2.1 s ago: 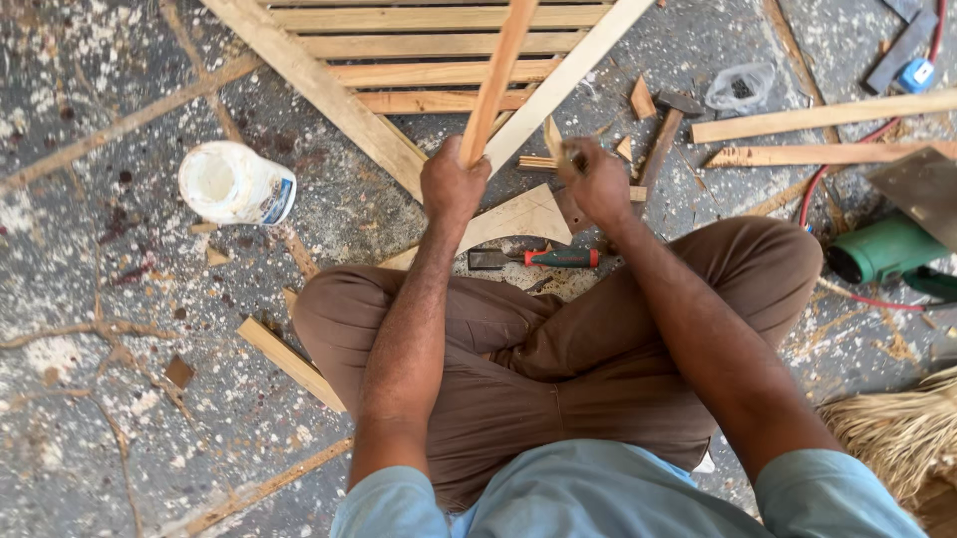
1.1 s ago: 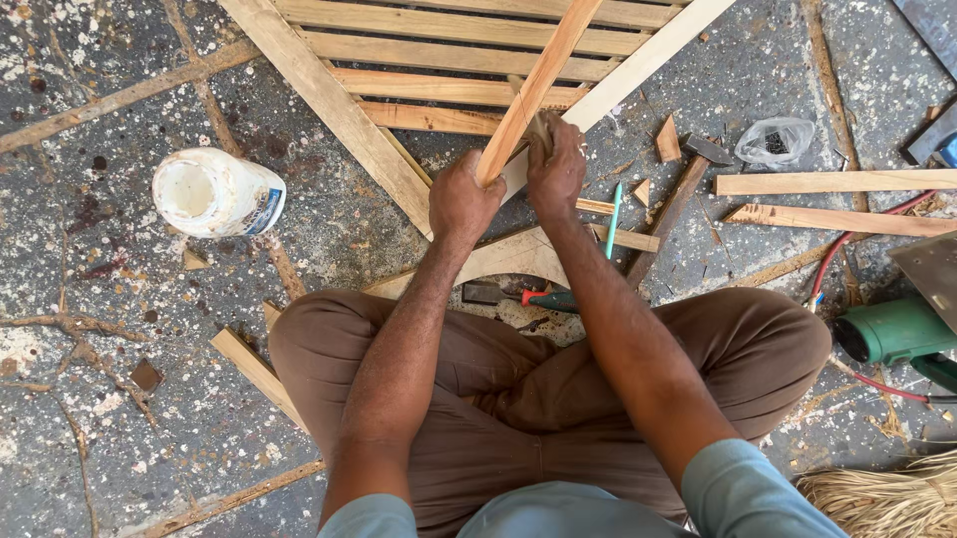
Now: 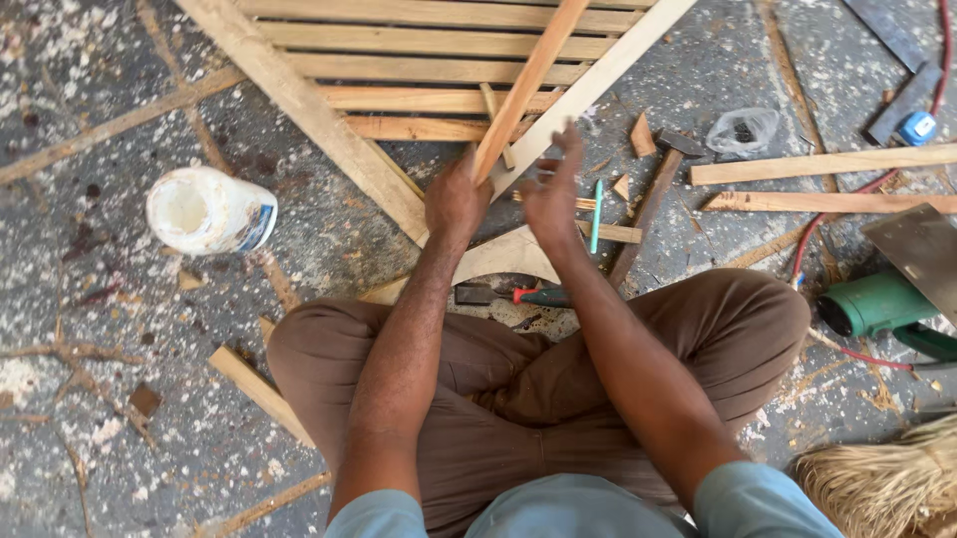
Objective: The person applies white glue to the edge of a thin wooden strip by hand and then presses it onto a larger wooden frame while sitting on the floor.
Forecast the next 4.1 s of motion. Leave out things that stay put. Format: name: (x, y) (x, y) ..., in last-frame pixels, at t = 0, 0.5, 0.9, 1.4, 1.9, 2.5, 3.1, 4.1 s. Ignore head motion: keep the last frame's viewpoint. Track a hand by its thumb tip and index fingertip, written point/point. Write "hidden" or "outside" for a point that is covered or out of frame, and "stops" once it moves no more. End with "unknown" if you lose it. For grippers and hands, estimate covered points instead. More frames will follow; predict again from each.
long reddish wooden strip: (529, 82) (561, 67) (569, 73) (505, 117) (516, 122) (503, 137) (507, 155) hidden
green circular saw: (897, 287) (897, 287) outside (952, 291) (822, 149) (609, 139) stops
left hand: (491, 184)/(470, 145) (513, 173)/(492, 146) (512, 188)/(494, 159) (489, 184)/(467, 151) (501, 185)/(478, 154) (503, 181)/(477, 152) (512, 175)/(488, 160) (504, 168)/(498, 171)
right hand: (523, 180)/(574, 117) outside outside outside (877, 193)/(905, 175) (624, 175)/(620, 140) (621, 180)/(609, 148) (618, 184)/(607, 146)

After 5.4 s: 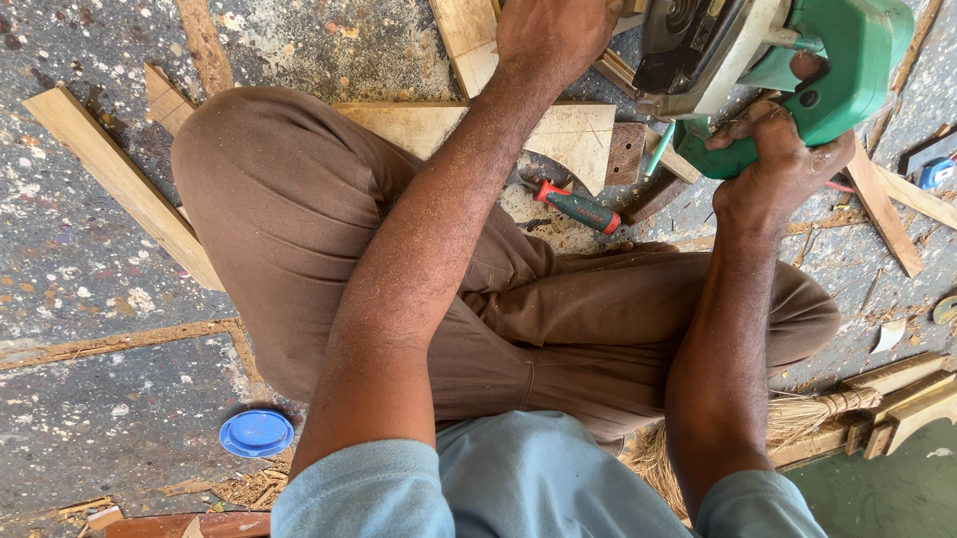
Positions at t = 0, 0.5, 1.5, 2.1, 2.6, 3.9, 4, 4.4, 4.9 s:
green circular saw: (770, 63) (770, 60) (758, 54) (759, 48) (756, 38) (764, 27) (764, 24) (766, 17) outside
left hand: outside (612, 1)/outside (610, 18)/outside stops
right hand: (770, 119)/(795, 63) (767, 108)/(793, 61) (763, 112)/(779, 69) (763, 109)/(785, 57) (759, 100)/(782, 51) (768, 87)/(789, 34) (769, 84)/(791, 28) (769, 75)/(793, 26) (775, 60)/(800, 2)

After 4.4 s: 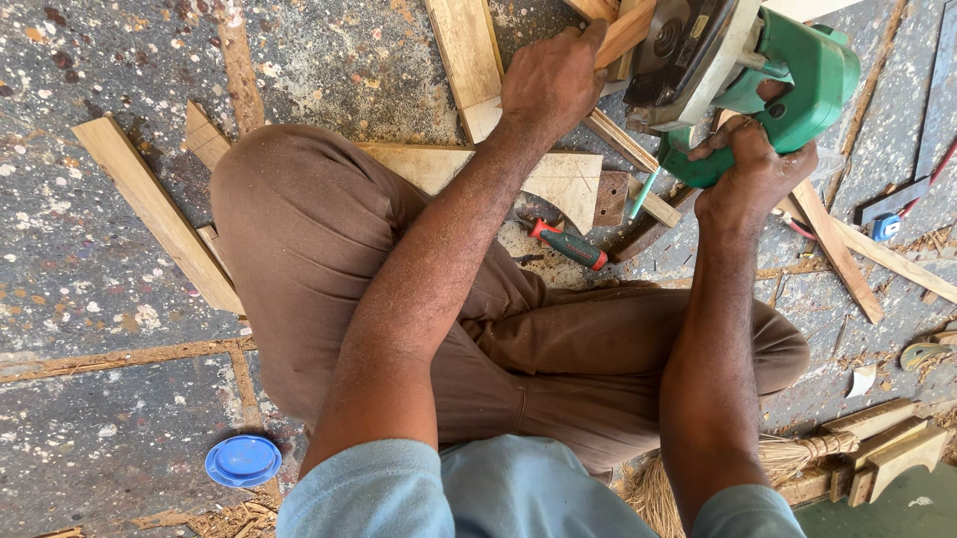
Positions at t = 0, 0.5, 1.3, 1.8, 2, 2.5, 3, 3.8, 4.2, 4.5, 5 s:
long reddish wooden strip: (627, 30) (628, 28) (743, 12) stops
short reddish wooden slat: hidden hidden (632, 23) (619, 56) (619, 79) (606, 77) (585, 48) (594, 30) (593, 34) (587, 23) (592, 39)
small tan wooden block: hidden hidden (646, 35) (646, 35) (646, 35) (646, 35) (646, 35) (738, 40) (760, 69) (761, 104) (777, 121)
green circular saw: (739, 78) (744, 63) (956, 291) (811, 386) (777, 377) (763, 392) (786, 399) (855, 419) stops
left hand: (603, 73)/(592, 25) (597, 72)/(591, 27) (626, 78)/(618, 30) (608, 102)/(613, 36) (591, 115)/(616, 54) (568, 87)/(613, 51) (566, 65)/(601, 36) (575, 47)/(610, 19) (576, 48)/(611, 19) (576, 40)/(604, 17) (578, 47)/(604, 29)
right hand: (742, 128)/(761, 86) (748, 115)/(766, 67) (950, 359)/(938, 357) (801, 428)/(796, 426) (771, 424)/(767, 425) (779, 446)/(785, 420) unknown

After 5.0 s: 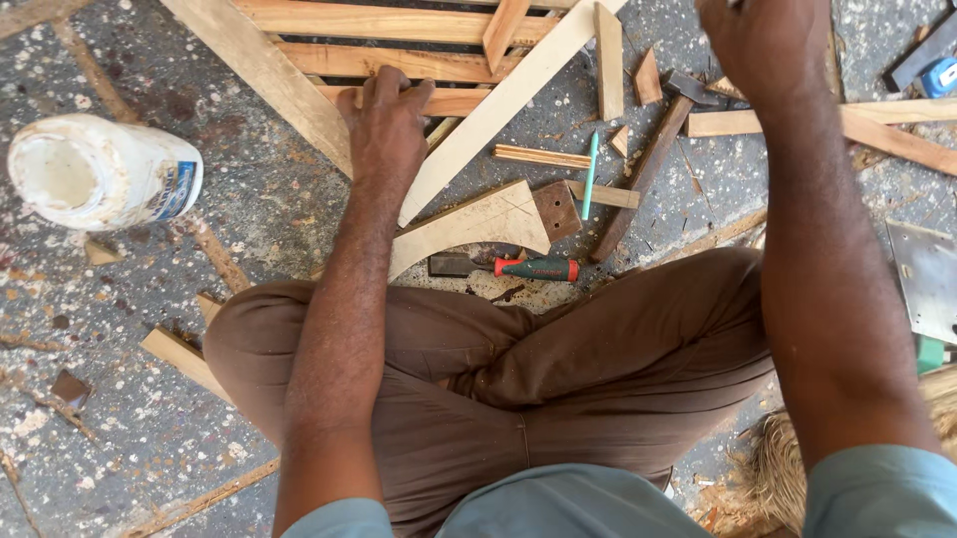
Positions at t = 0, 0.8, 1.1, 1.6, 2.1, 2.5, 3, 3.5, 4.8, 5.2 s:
short reddish wooden slat: (426, 102) (418, 109) (419, 110) (411, 114) (415, 116) (416, 116) (414, 113) (413, 112) (350, 106) (350, 104)
small tan wooden block: (609, 63) (613, 57) (638, 16) (492, 75) (498, 85) (505, 83) (504, 82) (503, 82) (325, 48) (331, 56)
left hand: (420, 113)/(430, 90) (427, 135)/(412, 100) (429, 132)/(415, 102) (422, 128)/(411, 102) (424, 130)/(411, 100) (442, 138)/(417, 97) (443, 135)/(418, 102) (441, 132)/(418, 104) (434, 123)/(421, 105) (439, 117)/(430, 111)
right hand: (700, 19)/(715, 3) (610, 93)/(634, 50) (628, 51)/(633, 31) (483, 89)/(482, 81) (486, 96)/(488, 87) (498, 95)/(506, 76) (498, 95)/(508, 65) (497, 97)/(502, 76) (330, 66)/(339, 53) (337, 70)/(346, 53)

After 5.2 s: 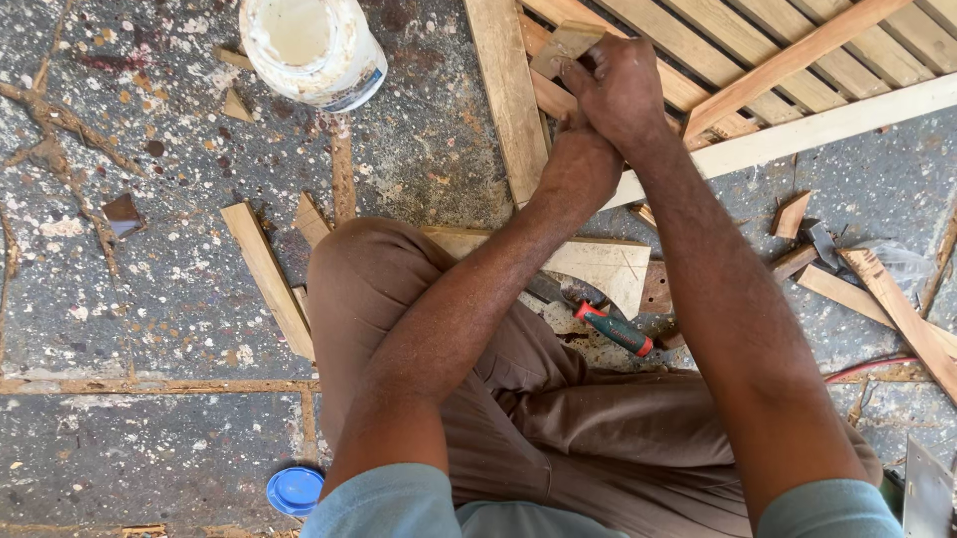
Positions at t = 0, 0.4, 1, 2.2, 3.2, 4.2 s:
long reddish wooden strip: (792, 60) (792, 60) (792, 60) (926, 122) outside outside
short reddish wooden slat: (555, 100) (552, 99) (622, 140) (651, 131) (668, 178) (668, 178)
small tan wooden block: (567, 49) (563, 55) (768, 230) hidden (869, 407) (869, 407)
white plastic glue jar: (314, 49) (314, 49) (314, 49) hidden (356, 59) (550, 258)
left hand: (616, 153)/(607, 142) (619, 156)/(608, 140) (623, 157)/(627, 129) (617, 128)/(635, 109) (398, 118)/(266, 26) (547, 271)/(575, 300)
right hand: (562, 64)/(577, 53) (561, 71)/(574, 64) (769, 237)/(796, 213) (825, 137)/(880, 101) (741, 314)/(770, 283) (620, 366)/(626, 335)

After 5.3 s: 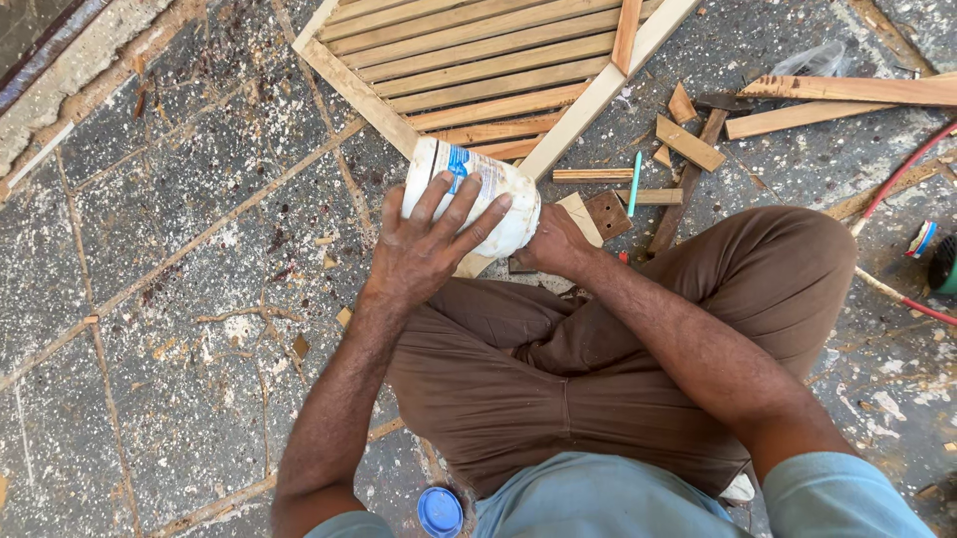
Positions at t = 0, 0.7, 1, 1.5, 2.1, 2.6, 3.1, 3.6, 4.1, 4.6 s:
white plastic glue jar: (473, 196) (484, 184) (485, 184) (484, 182) (488, 183) (489, 185) (487, 186) (487, 192) (489, 199) (480, 203)
left hand: (474, 235)/(506, 205) (484, 231)/(524, 199) (485, 233)/(525, 195) (490, 233)/(530, 192) (496, 237)/(532, 190) (502, 243)/(530, 189) (503, 246)/(528, 192) (498, 247)/(523, 194) (487, 242)/(514, 195) (468, 239)/(501, 193)
right hand: (511, 247)/(502, 223) (504, 234)/(496, 209) (502, 234)/(491, 212) (493, 231)/(487, 193) (491, 232)/(486, 192) (490, 231)/(485, 189) (487, 233)/(484, 187) (488, 241)/(479, 201) (503, 251)/(488, 223) (499, 260)/(484, 226)

